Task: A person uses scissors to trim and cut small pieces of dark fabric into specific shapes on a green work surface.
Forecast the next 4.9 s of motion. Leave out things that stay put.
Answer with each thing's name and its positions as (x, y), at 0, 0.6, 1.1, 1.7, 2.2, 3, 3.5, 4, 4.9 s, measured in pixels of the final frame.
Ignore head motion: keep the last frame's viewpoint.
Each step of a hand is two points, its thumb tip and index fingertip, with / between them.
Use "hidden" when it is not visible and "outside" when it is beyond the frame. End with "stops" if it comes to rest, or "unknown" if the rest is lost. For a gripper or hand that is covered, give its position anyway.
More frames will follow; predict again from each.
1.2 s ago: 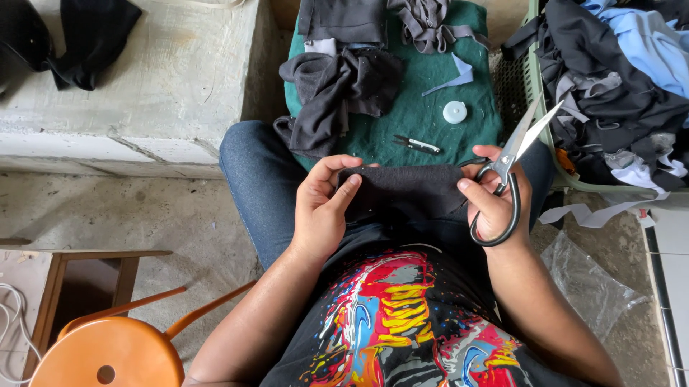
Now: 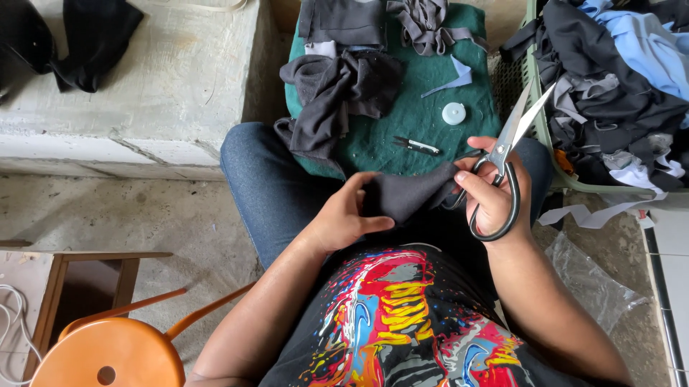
black-handled scissors: (500, 160) (510, 148) (447, 191) (435, 210) (457, 188) (489, 167) (523, 157) (433, 193) (456, 182)
small dark fabric piece: (407, 196) (406, 201) (377, 190) (382, 191) (387, 194) (414, 209) (413, 194) (397, 210) (399, 201)
left hand: (391, 226)/(381, 180) (382, 193)/(396, 197) (382, 197)/(371, 163) (396, 212)/(387, 172) (379, 192)/(380, 160) (393, 223)/(392, 212) (372, 197)/(371, 196) (391, 217)/(388, 206) (381, 210)/(379, 204)
right hand: (455, 176)/(472, 142) (468, 156)/(488, 129) (405, 205)/(420, 173) (401, 210)/(407, 188) (425, 191)/(434, 170) (443, 179)/(460, 158) (470, 156)/(508, 137) (405, 217)/(407, 183) (420, 202)/(432, 174)

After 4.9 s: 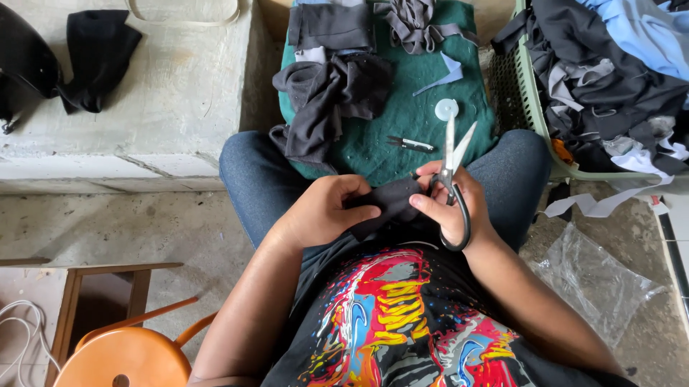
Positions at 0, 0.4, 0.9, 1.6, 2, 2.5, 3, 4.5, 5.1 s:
black-handled scissors: (448, 177) (461, 174) (469, 172) (448, 184) (463, 173) (447, 184) (431, 193) (428, 201) (432, 205)
left hand: (374, 210)/(371, 203) (369, 197)/(366, 186) (361, 185)/(360, 182) (385, 201)/(387, 186) (362, 196)/(381, 205) (374, 205)/(384, 179) (392, 208)/(392, 184) (393, 204)/(391, 191) (391, 207)/(389, 196)
right hand: (414, 199)/(424, 171) (421, 196)/(434, 166) (432, 188)/(444, 167) (407, 193)/(426, 169) (421, 184)/(442, 162) (407, 193)/(426, 170) (395, 205)/(403, 180) (395, 207)/(401, 185) (398, 207)/(404, 188)

